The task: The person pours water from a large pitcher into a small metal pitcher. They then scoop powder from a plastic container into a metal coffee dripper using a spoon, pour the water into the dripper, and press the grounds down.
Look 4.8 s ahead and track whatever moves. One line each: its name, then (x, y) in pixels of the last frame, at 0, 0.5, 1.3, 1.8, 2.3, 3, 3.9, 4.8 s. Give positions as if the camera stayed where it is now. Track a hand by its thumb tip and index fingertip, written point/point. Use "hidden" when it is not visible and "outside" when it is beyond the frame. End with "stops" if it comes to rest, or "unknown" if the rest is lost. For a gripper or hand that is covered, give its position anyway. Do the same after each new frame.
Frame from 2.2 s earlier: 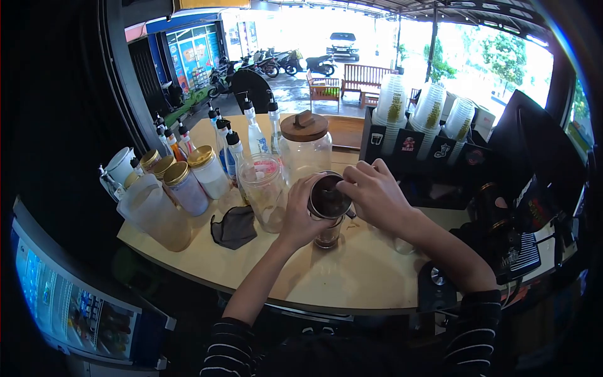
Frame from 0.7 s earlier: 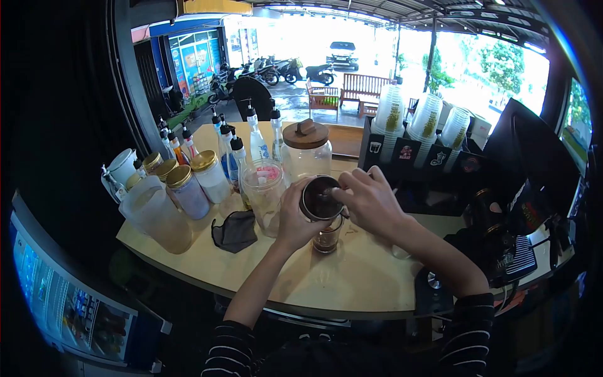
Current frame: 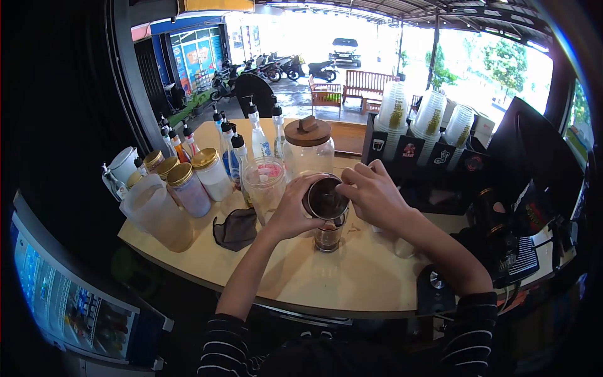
left hand: (326, 222)/(326, 176) (328, 229)/(327, 182) (327, 225)/(328, 179) (337, 216)/(312, 181) (338, 214)/(313, 180) (328, 221)/(319, 176) (335, 216)/(315, 180) (331, 216)/(314, 177)
right hand: (353, 196)/(343, 193) (354, 204)/(344, 203) (347, 203)/(340, 203) (347, 201)/(340, 197) (348, 202)/(342, 195) (347, 200)/(342, 196) (344, 206)/(340, 198) (344, 199)/(337, 195)

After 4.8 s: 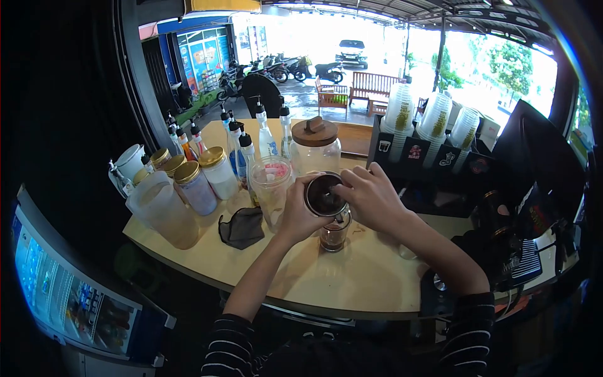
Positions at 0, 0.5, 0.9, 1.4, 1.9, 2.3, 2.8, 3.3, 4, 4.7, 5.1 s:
metal coffee dripper: (326, 196) (329, 197) (334, 199) (335, 199) (335, 203) (334, 202) (333, 198) (333, 205) (335, 211) stops
metal spoon: (330, 194) (333, 193) (342, 192) (342, 195) (341, 197) (340, 196) (339, 193) (345, 196) (336, 196) (329, 196) (320, 194)
left hand: (337, 216)/(320, 177) (345, 214)/(320, 179) (344, 219)/(329, 179) (342, 220)/(329, 177) (334, 226)/(338, 178) (334, 225)/(334, 177) (342, 219)/(328, 178) (343, 220)/(326, 184) (336, 204)/(330, 182) (324, 196)/(324, 191) (313, 191)/(313, 188)
right hand: (350, 199)/(344, 195) (348, 204)/(345, 196) (357, 198)/(354, 190) (357, 199)/(352, 192) (355, 193)/(355, 191) (355, 197)/(351, 196) (354, 198)/(349, 195) (363, 198)/(360, 195) (346, 194)/(346, 185) (435, 244)/(436, 236) (428, 248)/(425, 256)

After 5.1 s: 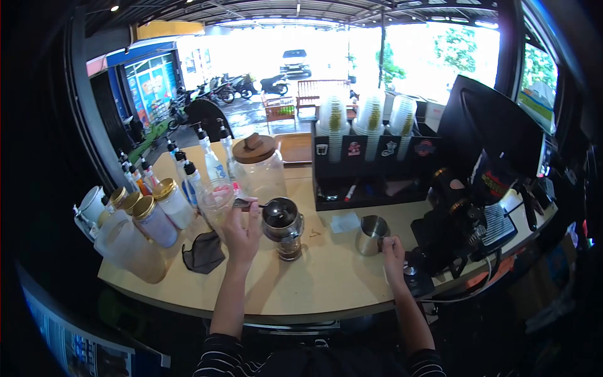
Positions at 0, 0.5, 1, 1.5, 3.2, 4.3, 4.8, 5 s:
metal spoon: (261, 206) (247, 204) (248, 199) (253, 197) hidden (248, 199) (243, 203) (248, 203)
small metal pitcher: (372, 236) (331, 204) (298, 179) (289, 174) (286, 174) (280, 183) (295, 188) (293, 187)
left hand: (254, 205)/(254, 202) (238, 201)/(240, 198) (239, 196)/(242, 194) (246, 194)/(248, 193) unknown
right hand: (385, 238)/(385, 246) (356, 189)/(362, 197) (321, 160)/(332, 163) (306, 158)/(319, 159) (305, 160)/(319, 158) (307, 169)/(322, 168) (320, 171)/(335, 171) (324, 170)/(339, 172)

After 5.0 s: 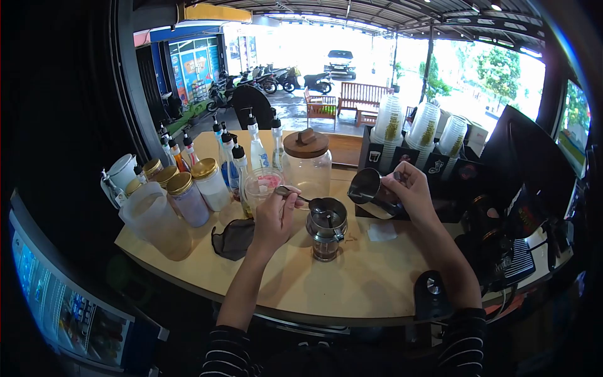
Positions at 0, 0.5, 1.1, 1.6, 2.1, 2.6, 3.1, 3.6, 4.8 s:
metal coffee dripper: (327, 221) (327, 221) (327, 221) (327, 221) (326, 219) (325, 209) (327, 210) (325, 207) (327, 215)
metal spoon: (302, 199) (317, 200) (327, 207) (337, 217) (334, 224) (340, 213) (343, 198) (333, 203) (348, 257)
small metal pitcher: (373, 194) (393, 243) (385, 253) stops
left hand: (293, 195)/(295, 193) (313, 198)/(315, 194) (325, 205)/(328, 201) (326, 229)/(308, 197) (336, 236)/(321, 205) (327, 230)/(319, 187) (327, 230)/(324, 187) (329, 229)/(323, 186) (336, 230)/(319, 197)
right hand: (382, 179)/(396, 183) (407, 235)/(414, 238) (397, 237)/(402, 229) (344, 224)/(340, 211) (339, 224)/(340, 220) (350, 216)/(343, 214) (351, 197)/(347, 195) (336, 197)/(333, 200) (348, 273)/(345, 268)

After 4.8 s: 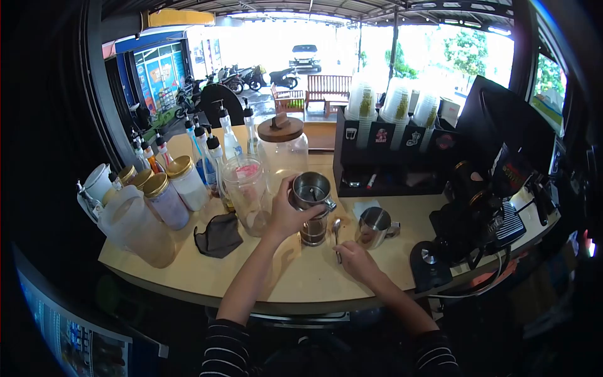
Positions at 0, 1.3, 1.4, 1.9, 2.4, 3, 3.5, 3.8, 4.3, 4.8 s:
small metal pitcher: (372, 228) (371, 228) (372, 227) (352, 178) (342, 167) (338, 165) (338, 162) (335, 159) (334, 157) (345, 159)
right hand: (340, 255)/(336, 249) (393, 225)/(392, 231) (395, 220)/(395, 227) (374, 155)/(384, 164) (354, 145)/(368, 150) (344, 146)/(359, 147) (343, 142)/(353, 141) (341, 140)/(351, 139) (339, 138)/(350, 137) (352, 138)/(365, 139)

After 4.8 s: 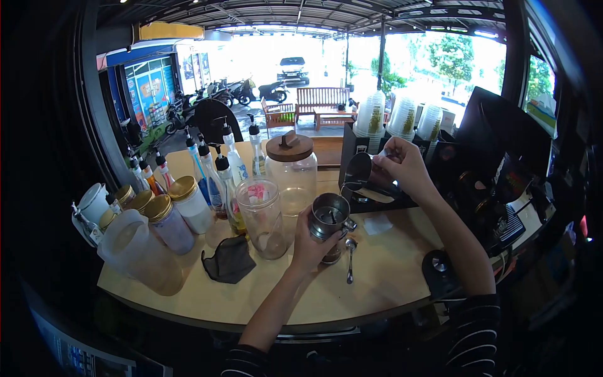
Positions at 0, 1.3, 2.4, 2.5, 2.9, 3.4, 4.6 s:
small metal pitcher: (370, 180) (380, 238) stops
clear plastic container: (263, 218) (263, 218) (263, 218) (263, 218) (262, 215) (263, 224) (263, 249)
left hand: (340, 234)/(316, 205) (340, 234)/(315, 205) (339, 239)/(312, 208) (332, 239)/(304, 209) (285, 237)/(243, 221) (280, 249)/(245, 223) (284, 256)/(240, 231)
right hand: (374, 159)/(386, 159) (397, 228)/(400, 231) (397, 230)/(398, 234) (397, 229)/(398, 233) (401, 227)/(397, 230) (393, 217)/(394, 214) (264, 254)/(250, 241)

